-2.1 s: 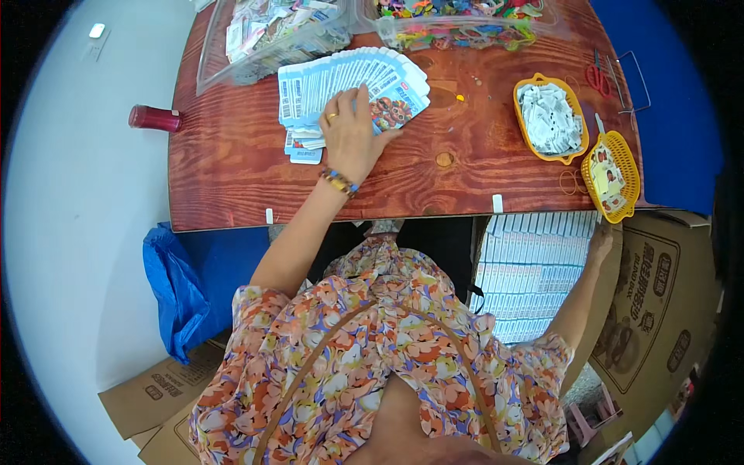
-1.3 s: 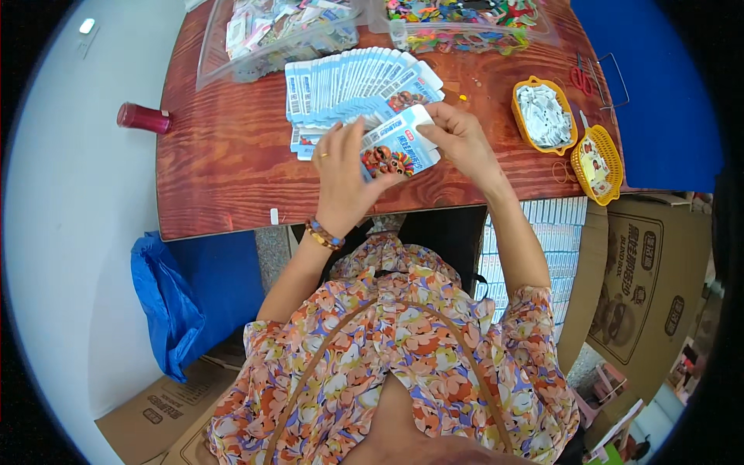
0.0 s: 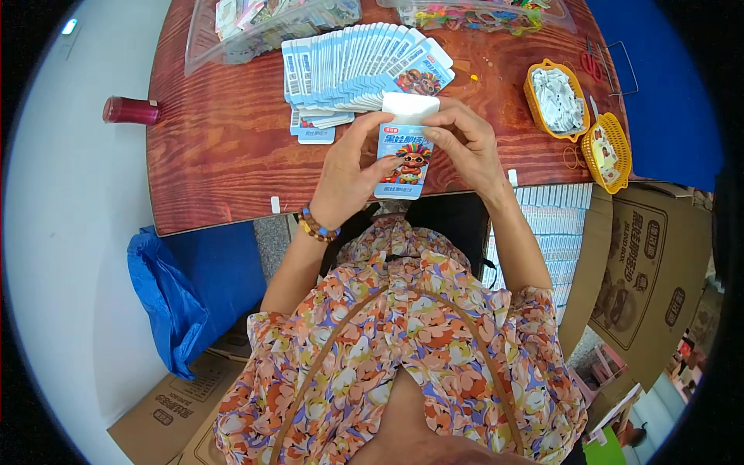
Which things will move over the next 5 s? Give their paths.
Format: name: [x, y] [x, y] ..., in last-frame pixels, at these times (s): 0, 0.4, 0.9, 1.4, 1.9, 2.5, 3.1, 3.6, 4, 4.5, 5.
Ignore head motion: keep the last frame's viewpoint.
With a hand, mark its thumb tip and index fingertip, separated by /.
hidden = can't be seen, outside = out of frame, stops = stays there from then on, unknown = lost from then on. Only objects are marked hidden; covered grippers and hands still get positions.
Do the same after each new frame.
light blue cartoon blind box: [406, 151] [414, 163] [416, 176] [418, 181] [422, 179] [349, 120] [301, 133] [333, 100] [367, 103] [383, 92] [380, 94]
packet with green and blue card: hidden hidden hidden hidden hidden hidden hidden [335, 10] [377, 72] hidden hidden
left hand: [397, 159]/[384, 118] [406, 165]/[399, 125] [411, 173]/[394, 125] [416, 176]/[411, 127] [417, 175]/[417, 142] [390, 135]/[311, 83] [334, 140]/[287, 114] [358, 118]/[308, 91] [393, 119]/[340, 76] [399, 121]/[355, 74] [397, 123]/[356, 77]
right hand: [426, 136]/[421, 122] [436, 116]/[428, 115] [437, 137]/[421, 126] [438, 157]/[422, 136] [443, 156]/[430, 137] [362, 107]/[349, 114] outside outside [408, 62]/[407, 47] [410, 99]/[401, 82] outside

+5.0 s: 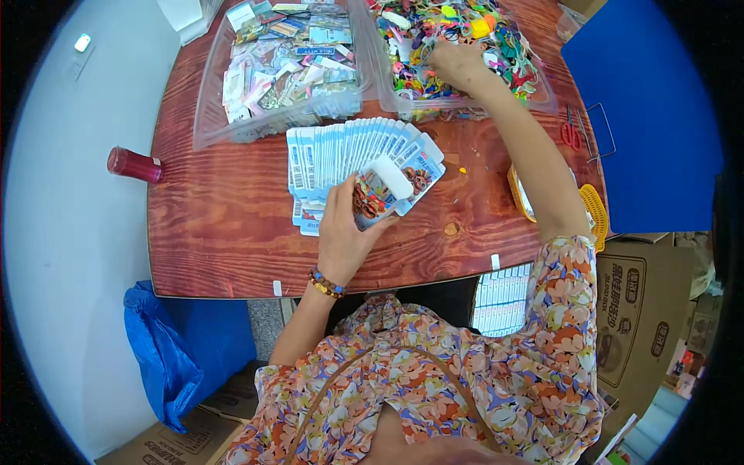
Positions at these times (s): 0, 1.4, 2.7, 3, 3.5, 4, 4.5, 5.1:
light blue cartoon blind box: [378, 193] [388, 171] [405, 176] [442, 201] [463, 211] [466, 214] [471, 213] [485, 205]
left hand: [392, 220]/[357, 175] [399, 198]/[365, 154] [423, 203]/[387, 160] [450, 231]/[424, 177] [464, 242]/[450, 187] [468, 246]/[456, 190] [473, 245]/[460, 189] [483, 236]/[473, 180]
right hand: [440, 67]/[439, 59] [421, 76]/[416, 73] [543, 150]/[541, 147] [530, 190]/[537, 186] [547, 183]/[544, 173] [550, 179]/[549, 181] [554, 178]/[552, 180] [544, 179]/[543, 182]

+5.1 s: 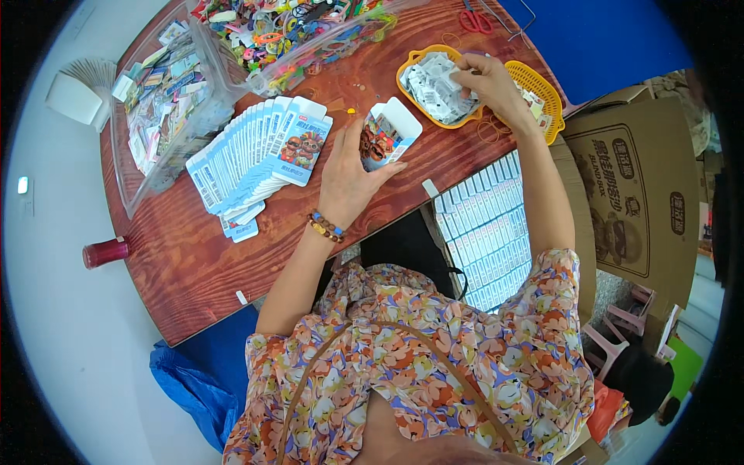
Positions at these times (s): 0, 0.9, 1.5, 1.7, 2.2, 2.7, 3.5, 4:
light blue cartoon blind box: [387, 135] [371, 140] [373, 145] [380, 147] [340, 152] [330, 148] [323, 213] [332, 223]
small yellow card: hidden hidden [526, 104] [463, 111] hidden hidden hidden hidden
left hand: [401, 167]/[361, 116] [386, 168]/[347, 122] [389, 174]/[348, 126] [390, 177]/[353, 132] [365, 175]/[316, 136] [345, 168]/[299, 140] [311, 213]/[300, 194] [322, 221]/[296, 195]
right hand: [452, 77]/[455, 80] [479, 87]/[476, 79] [531, 99]/[532, 101] [471, 102]/[468, 105] [350, 135]/[351, 126] [341, 165]/[337, 138] [331, 190]/[320, 177] [334, 194]/[319, 190]

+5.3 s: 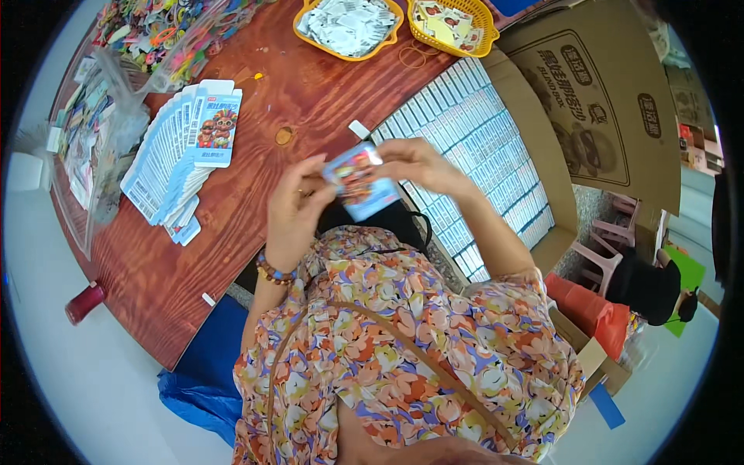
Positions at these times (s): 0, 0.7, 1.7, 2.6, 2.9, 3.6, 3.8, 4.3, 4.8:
light blue cartoon blind box: [217, 127] [217, 127] [217, 128] [208, 172] [226, 180] [226, 205] [234, 206] [242, 210] [244, 208]
left hand: [331, 192]/[323, 162] [297, 226]/[286, 199] [218, 145]/[196, 134] [235, 187]/[187, 185] [231, 188]/[197, 179] [224, 205]/[201, 185] [227, 208]/[202, 183] [234, 213]/[197, 187] [234, 210]/[207, 180]
right hand: [377, 172]/[366, 166] [469, 62]/[476, 66] [401, 45]/[391, 32] [234, 144]/[219, 125] [232, 161]/[215, 147] [205, 165]/[195, 160] [203, 148]/[201, 148] [226, 168]/[214, 168] [245, 175]/[216, 164]

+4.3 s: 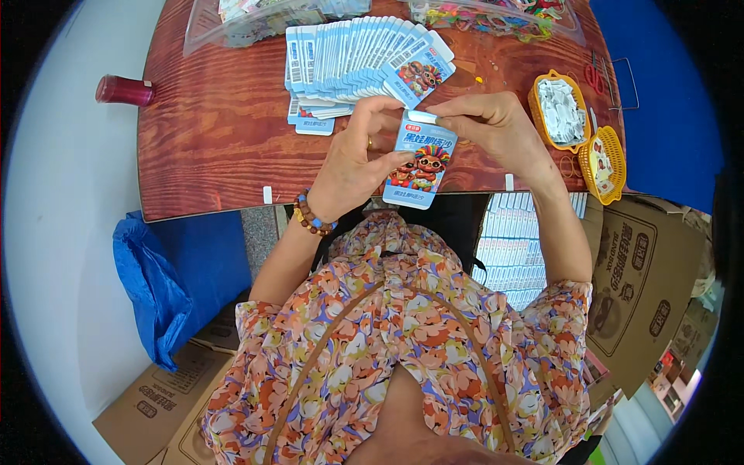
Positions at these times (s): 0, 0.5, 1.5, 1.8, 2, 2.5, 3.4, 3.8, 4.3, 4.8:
light blue cartoon blind box: [420, 162] [419, 162] [377, 99] [339, 102] [320, 115] [324, 95] [344, 81] [345, 82] [340, 85] [335, 76]
clear packet with grey item: hidden hidden hidden hidden hidden hidden [351, 44] [343, 43] [340, 48] [331, 58]
blue-green patterned packet: hidden hidden hidden hidden hidden outside [396, 47] [383, 57] [387, 57] [392, 78]
left hand: [410, 157]/[398, 107] [409, 154]/[411, 111] [394, 129]/[342, 77] [362, 128]/[318, 88] [343, 141]/[303, 101] [340, 117]/[299, 83] [356, 102]/[311, 58] [356, 103]/[311, 59] [353, 105]/[309, 61] [346, 101]/[295, 60]
right hand: [443, 123]/[429, 112] [444, 141]/[434, 111] [378, 107]/[365, 111] outside outside outside [406, 17]/[397, 12] [397, 22]/[392, 19] [385, 19]/[386, 19] [375, 40]/[365, 40]

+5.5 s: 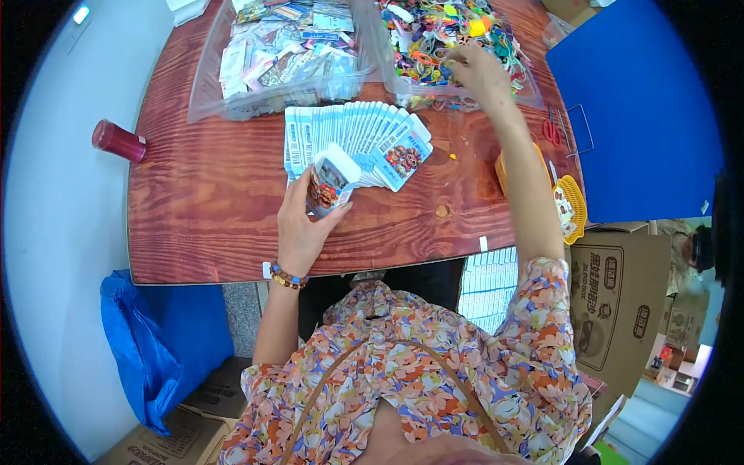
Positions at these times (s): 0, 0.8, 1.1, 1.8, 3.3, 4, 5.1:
light blue cartoon blind box: [330, 183] [394, 156] [404, 142] [393, 148] [387, 164] [408, 174] [419, 189]
hair tie with blue charm: hidden [463, 63] [442, 127] [391, 128] hidden hidden hidden
left hand: [345, 206]/[311, 168] [398, 184]/[369, 136] [403, 168]/[378, 122] [397, 172]/[367, 130] [386, 191]/[361, 143] [412, 199]/[391, 151] [420, 213]/[406, 163]
right hand: [450, 65]/[449, 57] [470, 64]/[469, 64] [445, 115]/[445, 118] [436, 73]/[428, 69] [413, 61]/[413, 59] [423, 153]/[420, 146] [521, 162]/[523, 155]

